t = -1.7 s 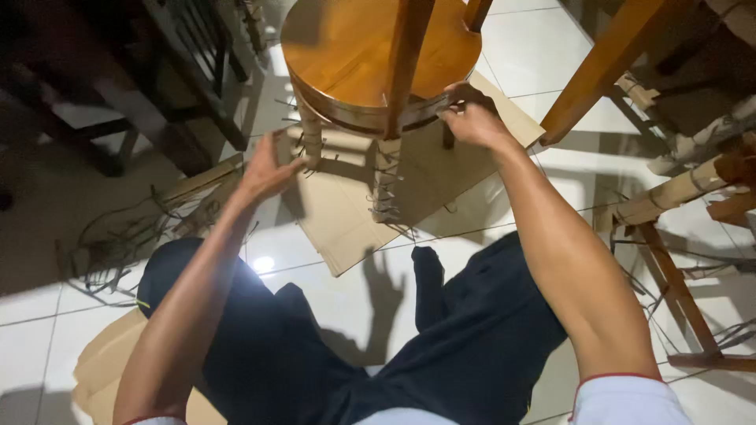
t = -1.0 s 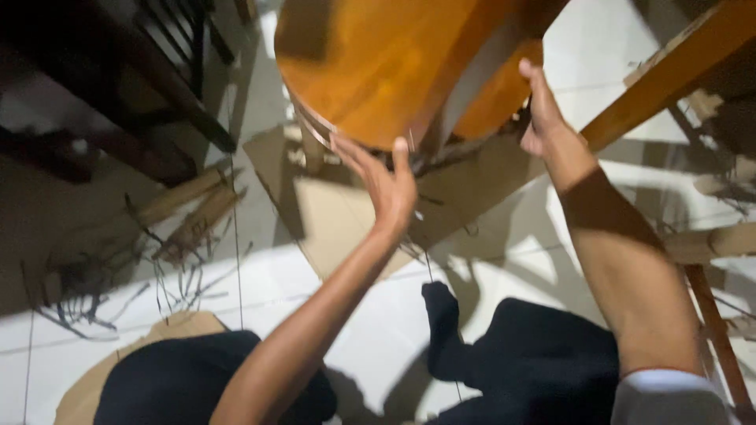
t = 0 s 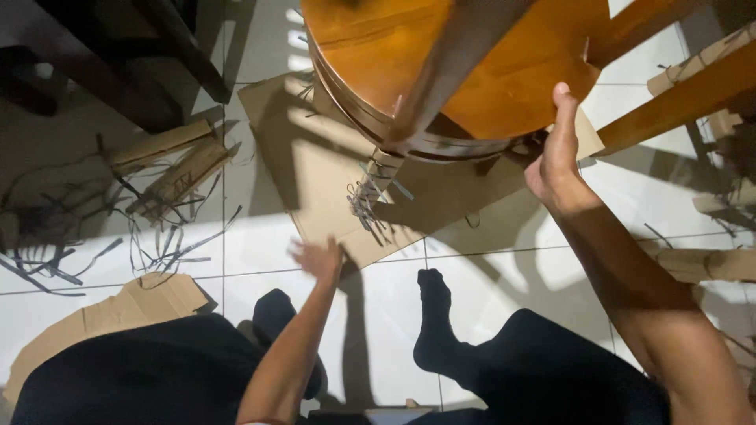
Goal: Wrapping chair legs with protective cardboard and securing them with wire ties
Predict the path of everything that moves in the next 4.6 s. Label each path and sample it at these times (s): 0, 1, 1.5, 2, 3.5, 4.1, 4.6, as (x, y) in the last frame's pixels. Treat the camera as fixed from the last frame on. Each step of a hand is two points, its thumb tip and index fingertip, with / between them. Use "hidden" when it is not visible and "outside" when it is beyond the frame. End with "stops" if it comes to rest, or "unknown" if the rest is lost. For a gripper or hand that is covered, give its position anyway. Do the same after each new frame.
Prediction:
round-seat wooden chair: (455, 65) (472, 38) (440, 19) (281, 182) stops
large flat cardboard sheet: (408, 171) (424, 140) (419, 116) (479, 209) stops
left hand: (332, 234)/(295, 240) (308, 203)/(303, 199) (322, 206)/(315, 202) (253, 373)/(242, 336) outside outside (134, 395)/(109, 397)
right hand: (564, 59)/(545, 83) (543, 63)/(524, 60) (517, 52)/(500, 46) (314, 173)/(300, 151) (128, 398)/(111, 377) outside/(131, 419) outside/(132, 410)

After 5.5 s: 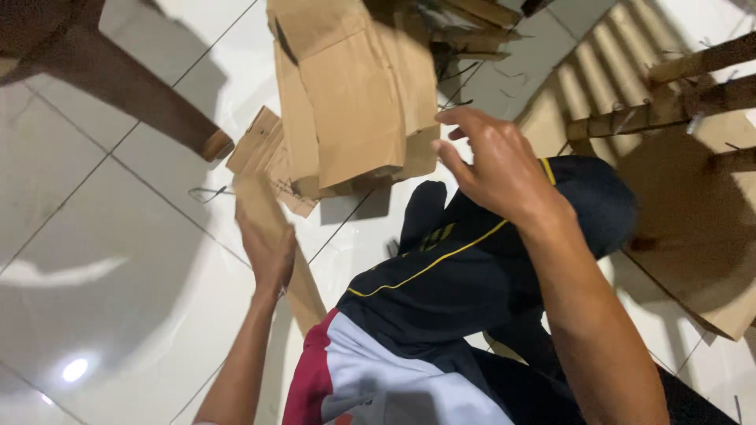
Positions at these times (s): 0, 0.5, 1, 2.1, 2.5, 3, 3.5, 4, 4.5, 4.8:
round-seat wooden chair: (697, 118) (697, 118) (697, 118) outside outside outside outside outside outside outside
large flat cardboard sheet: (661, 177) (661, 177) (661, 177) (661, 177) (661, 177) (653, 213) (650, 220) (608, 254) (584, 270) (645, 266)
narrow folded cardboard sleeve: (281, 254) outside outside (722, 390) (606, 374) (618, 305) (565, 315) (533, 316) (495, 319) (556, 348)
left hand: (296, 225)/(245, 200) (647, 176)/outside (741, 253)/(722, 200) outside outside outside (671, 230)/(670, 213) (646, 260)/(637, 243) (626, 269)/(622, 247) (570, 328)/(539, 305)
right hand: (444, 149)/(441, 125) outside outside outside (655, 352)/(646, 358) (606, 334)/(620, 331) (584, 330)/(572, 330) (542, 345)/(526, 349) (513, 332)/(499, 332) (569, 319)/(549, 317)

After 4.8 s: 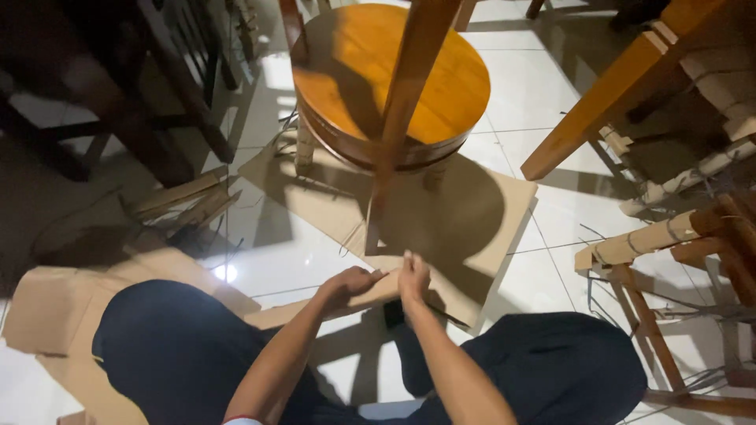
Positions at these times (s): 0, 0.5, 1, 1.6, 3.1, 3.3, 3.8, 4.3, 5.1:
narrow folded cardboard sleeve: (337, 303) (381, 267) (379, 208) (372, 204) (375, 208) stops
left hand: (389, 268)/(378, 273) (385, 233)/(380, 212) (366, 198)/(348, 171) (357, 187)/(353, 172) (380, 208)/(375, 208) (377, 229)/(364, 213) (374, 236)/(362, 222) (374, 216)/(364, 219) (374, 216)/(364, 210)
right hand: (407, 256)/(407, 267) (381, 211)/(383, 202) (410, 183)/(429, 175) (394, 189)/(387, 200) (371, 195)/(384, 185) (369, 192)/(385, 184) (370, 208)/(376, 223) (365, 199)/(385, 197) (370, 199)/(378, 206)

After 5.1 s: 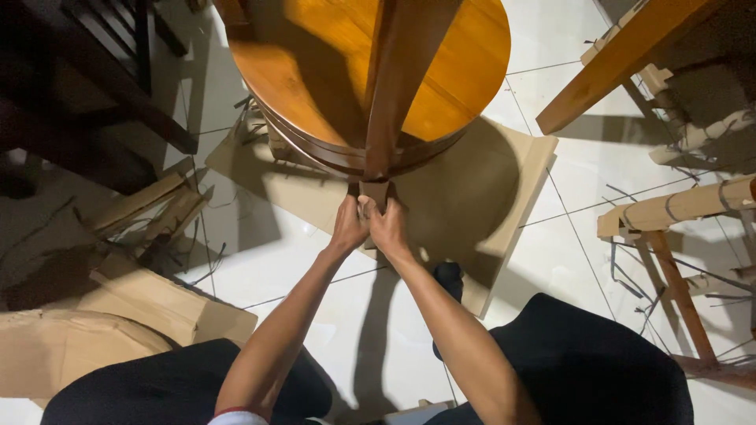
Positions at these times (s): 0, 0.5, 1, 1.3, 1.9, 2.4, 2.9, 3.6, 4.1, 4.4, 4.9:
narrow folded cardboard sleeve: (372, 210) (374, 204) (378, 204) (385, 202) (379, 199) (379, 195) stops
thin dark tie: hidden hidden hidden hidden hidden (221, 254) (216, 245) (337, 220) (439, 233) (384, 233) (401, 194)
left hand: (373, 212)/(361, 205) (372, 194)/(367, 204) (389, 192)/(383, 201) (392, 192)/(386, 200) (216, 231)/(190, 235) (207, 227)/(198, 239) (194, 226)/(172, 232) (371, 269)/(379, 262) (381, 203)/(355, 180) (383, 184)/(363, 159) (387, 187)/(382, 182)
right hand: (366, 201)/(376, 202) (357, 195)/(371, 202) (354, 181)/(373, 193) (372, 179)/(383, 188) (373, 188)/(390, 196) (385, 202)/(432, 189) (415, 203)/(451, 194) (347, 216)/(336, 211) (453, 206)/(451, 202) (379, 212)/(383, 200) (397, 203)/(402, 192)

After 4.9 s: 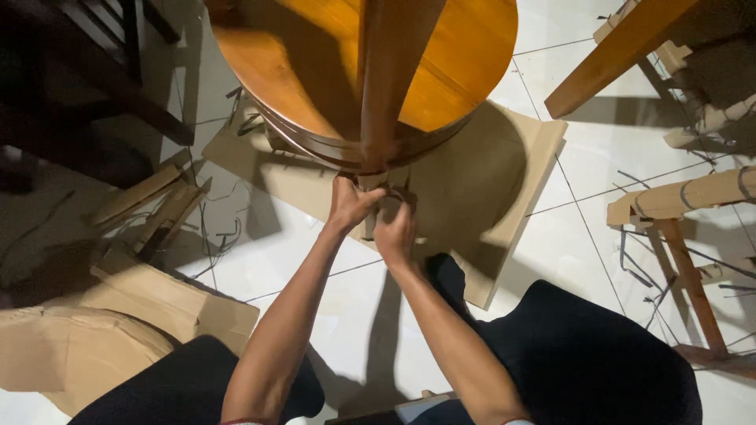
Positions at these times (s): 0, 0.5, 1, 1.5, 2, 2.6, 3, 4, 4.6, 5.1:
narrow folded cardboard sleeve: (370, 204) (370, 209) (372, 209) (365, 233) stops
thin dark tie: (397, 198) (390, 198) (381, 204) (356, 207) (360, 213) (362, 218) (356, 214) (358, 222) (368, 218) (367, 219)
left hand: (381, 194)/(376, 189) (388, 196)/(383, 179) (365, 189)/(368, 180) (347, 199)/(343, 204) (357, 210)/(352, 211) (352, 214)/(352, 217) (364, 227)/(360, 229) (339, 215)/(335, 198) (363, 218)/(360, 218) (363, 212)/(369, 209)
right hand: (392, 208)/(397, 197) (397, 190)/(388, 178) (378, 204)/(389, 193) (369, 204)/(381, 203) (372, 220)/(370, 217) (375, 221)/(360, 210) (364, 210)/(358, 208) (364, 213)/(367, 222) (376, 221)/(365, 221) (368, 221)/(367, 225)

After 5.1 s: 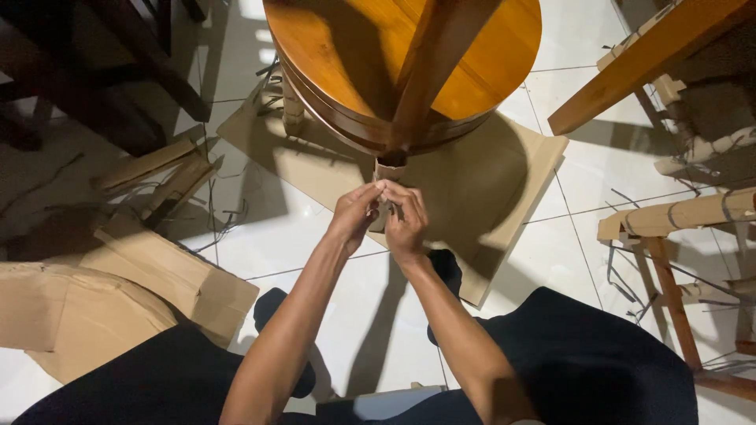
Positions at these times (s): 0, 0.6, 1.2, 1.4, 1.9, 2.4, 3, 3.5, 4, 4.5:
thin dark tie: (383, 192) (384, 195) (384, 187) (384, 187) (388, 180) (388, 189) (393, 186) (391, 180) (384, 177) (385, 178)
left hand: (379, 186)/(384, 186) (364, 177)/(377, 195) (338, 163)/(347, 175) (334, 154)/(340, 165) (384, 180)/(374, 180) (387, 181)/(389, 186) (393, 190)/(391, 179) (390, 190)/(388, 184) (388, 188)/(388, 187) (382, 187)/(380, 179)
right hand: (384, 193)/(383, 196) (404, 188)/(391, 190) (416, 189)/(414, 188) (420, 181)/(414, 185) (417, 190)/(413, 192) (395, 197)/(391, 198) (391, 199)/(390, 195) (397, 179)/(397, 182) (392, 191)/(386, 178) (390, 179)/(387, 187)

